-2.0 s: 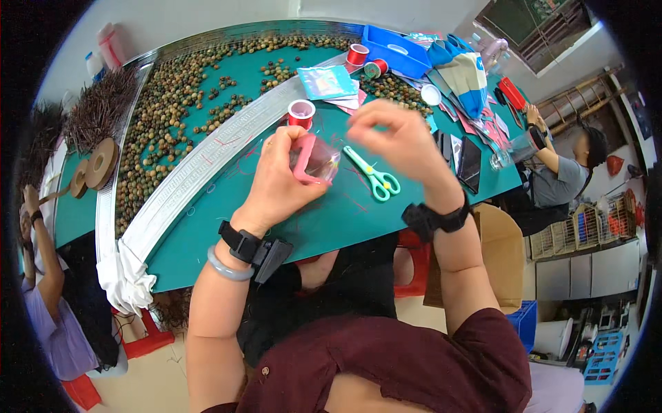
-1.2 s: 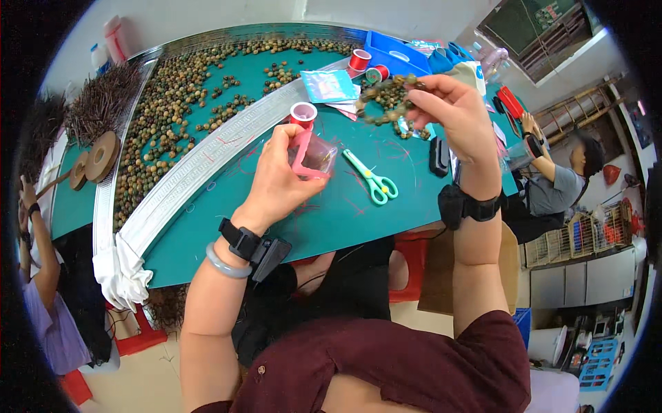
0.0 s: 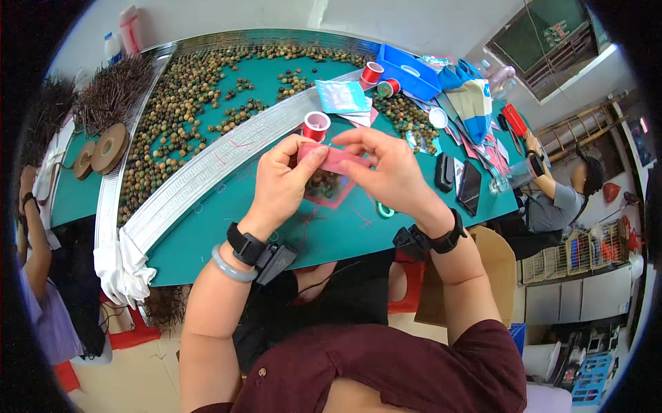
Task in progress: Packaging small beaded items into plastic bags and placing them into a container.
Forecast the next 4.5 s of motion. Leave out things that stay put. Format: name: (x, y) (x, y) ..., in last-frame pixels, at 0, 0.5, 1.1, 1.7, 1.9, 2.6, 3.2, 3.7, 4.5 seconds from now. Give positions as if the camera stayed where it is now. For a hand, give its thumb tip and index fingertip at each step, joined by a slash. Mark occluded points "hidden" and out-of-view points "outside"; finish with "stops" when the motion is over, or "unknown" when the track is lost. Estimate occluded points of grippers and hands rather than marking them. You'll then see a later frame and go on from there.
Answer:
pink zip bag: (329, 177) (327, 177) (338, 212) (477, 197) hidden hidden hidden hidden hidden
green-brown bead bracelet: (323, 185) (321, 184) (337, 217) (475, 199) hidden hidden hidden hidden hidden
light blue zip bag: (341, 96) (341, 96) (341, 96) (341, 96) (341, 96) (343, 94) (329, 98) (320, 114) (333, 158)
left hand: (323, 150)/(321, 153) (309, 140)/(312, 143) (347, 186)/(341, 187) (330, 161)/(329, 151) (339, 170)/(337, 166) (337, 171)/(334, 169) (323, 152)/(322, 129) (316, 146)/(320, 146) (323, 177)/(305, 189)
right hand: (344, 161)/(339, 143) (345, 159)/(349, 157) (352, 193)/(357, 191) (504, 203)/(500, 208) (517, 225)/(522, 233) (353, 101)/(365, 103) (357, 111)/(358, 110) (330, 154)/(333, 151) (345, 176)/(341, 173)

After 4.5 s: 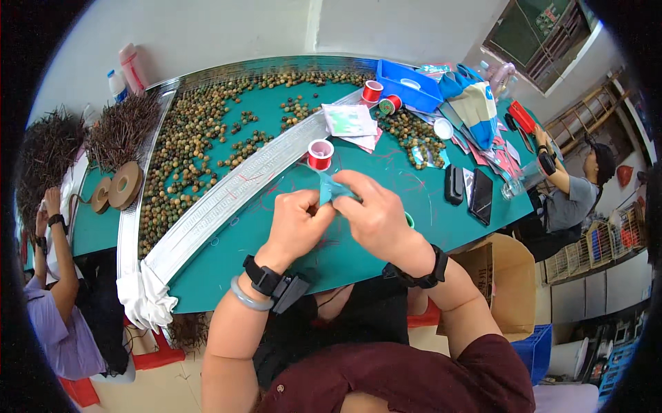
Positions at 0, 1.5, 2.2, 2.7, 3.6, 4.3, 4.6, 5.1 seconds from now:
light blue zip bag: (333, 189) (326, 189) (321, 186) (312, 188) (321, 204) (322, 209) (327, 217) (334, 228)
green-brown bead bracelet: hidden hidden (366, 138) (335, 147) (331, 209) (329, 213) (333, 221) (333, 232)
left hand: (330, 205)/(314, 217) (328, 200)/(315, 158) (332, 200)/(309, 154) (334, 195)/(307, 149) (320, 176)/(321, 171) (320, 175)/(323, 177) (329, 182)/(331, 181) (337, 192)/(334, 196)
right hand: (350, 203)/(345, 201) (412, 129)/(418, 125) (396, 127)/(398, 126) (355, 121)/(360, 119) (348, 186)/(342, 168) (352, 185)/(358, 182) (355, 192)/(360, 187) (349, 201)/(355, 199)

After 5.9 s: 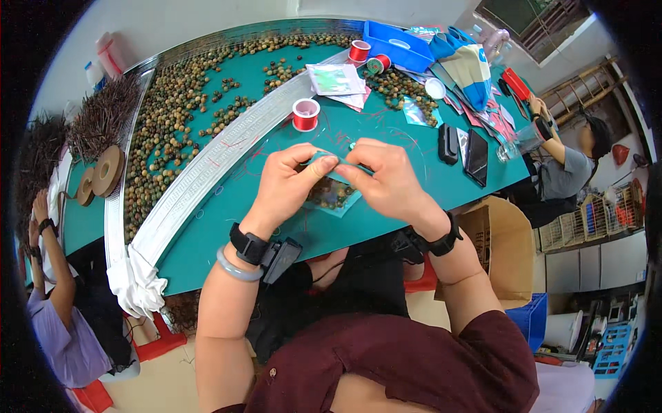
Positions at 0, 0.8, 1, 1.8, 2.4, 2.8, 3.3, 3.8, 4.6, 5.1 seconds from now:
lavender zip bag: (334, 78) (334, 78) (334, 78) (321, 90) (337, 130) (339, 136) (335, 146) (328, 160) (322, 156) (318, 151)
green-brown bead bracelet: hidden hidden hidden hidden hidden hidden hidden hidden (387, 91) (382, 78)
left hand: (332, 160)/(332, 166) (326, 151)/(327, 147) (323, 151)/(324, 146) (316, 143)/(316, 129) (325, 154)/(324, 154) (324, 162)/(323, 167) (325, 171)/(315, 182) (334, 185)/(328, 178) (335, 174)/(319, 137) (335, 169)/(312, 131)
right hand: (341, 171)/(349, 168) (507, 188)/(512, 191) (438, 129)/(442, 126) (352, 105)/(356, 108) (338, 160)/(345, 161) (341, 171)/(348, 175) (340, 176)/(346, 169) (344, 178)/(343, 168) (386, 93)/(392, 90) (393, 52)/(392, 54)

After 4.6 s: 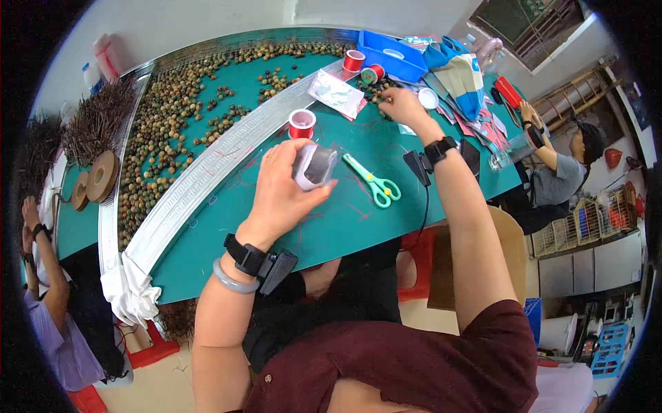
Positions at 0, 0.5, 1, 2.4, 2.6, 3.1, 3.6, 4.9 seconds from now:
lavender zip bag: (316, 166) (311, 162) (303, 157) (301, 157) (319, 184) (324, 180) (331, 205) (510, 240)
green-brown bead bracelet: (381, 101) (376, 89) (318, 122) (297, 169) (315, 192) (323, 190) (328, 213) hidden
left hand: (329, 185)/(313, 148) (328, 180)/(306, 142) (328, 176)/(298, 132) (327, 169)/(295, 131) (319, 159)/(310, 152) (313, 151)/(311, 156) (331, 172)/(329, 174) (338, 173)/(343, 170)
right hand: (379, 103)/(385, 100) (387, 63)/(387, 65) (323, 96)/(325, 100) (310, 151)/(316, 139) (324, 141)/(328, 130) (339, 161)/(344, 159) (347, 183)/(350, 184) (530, 213)/(536, 213)

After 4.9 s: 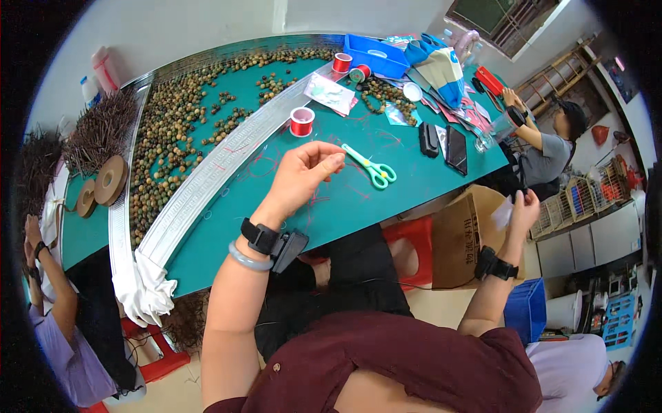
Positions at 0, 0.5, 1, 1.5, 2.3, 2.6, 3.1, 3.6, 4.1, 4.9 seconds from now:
lavender zip bag: (329, 93) (329, 91) (351, 71) (348, 113) (355, 129) (351, 128) (359, 136) (320, 137) (314, 134) (309, 132)
green-brown bead bracelet: hidden hidden hidden (378, 94) (378, 94) (378, 94) (378, 94) (373, 100) (337, 94) (303, 152)
left hand: (340, 157)/(344, 156) (335, 157)/(336, 155) (338, 161)/(338, 155) (326, 163)/(323, 160) (331, 185)/(321, 184) (334, 182)/(323, 186) (345, 189)/(338, 150) (322, 169)/(306, 144) (319, 168)/(296, 137) (318, 166)/(291, 134)
right hand: (518, 187)/(525, 186) (340, 109)/(355, 98) (362, 87)/(365, 92) (331, 175)/(329, 162) (347, 186)/(353, 183) (353, 177)/(356, 171) (348, 180)/(351, 168) (375, 113)/(374, 109) (361, 83)/(357, 79) (321, 133)/(314, 122)

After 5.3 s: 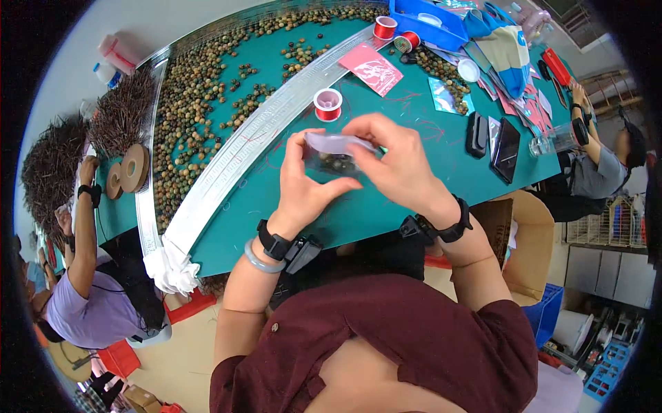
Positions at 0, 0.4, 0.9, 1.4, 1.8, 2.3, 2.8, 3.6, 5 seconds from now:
lavender zip bag: (337, 154) (341, 172) (337, 167) (344, 184) (347, 175) (351, 166) (393, 149) hidden hidden
green-brown bead bracelet: (336, 163) (336, 180) (335, 174) (343, 189) (343, 182) (351, 177) (392, 157) hidden hidden
pink zip bag: (370, 69) (370, 69) (370, 69) (370, 69) (370, 69) (370, 69) (370, 69) (370, 69) (361, 136)
left hand: (350, 170)/(323, 136) (327, 151)/(329, 155) (319, 145)/(323, 150) (336, 159)/(336, 161) (332, 152)/(338, 156) (349, 169)/(351, 160) (330, 148)/(347, 145) (345, 165)/(351, 157) (345, 162)/(347, 137)
right hand: (353, 149)/(348, 131) (349, 158)/(348, 148) (355, 151)/(360, 149) (346, 163)/(351, 161) (351, 149)/(351, 151) (362, 140)/(357, 142) (421, 129)/(415, 133) (452, 113)/(457, 100) (357, 139)/(360, 138)

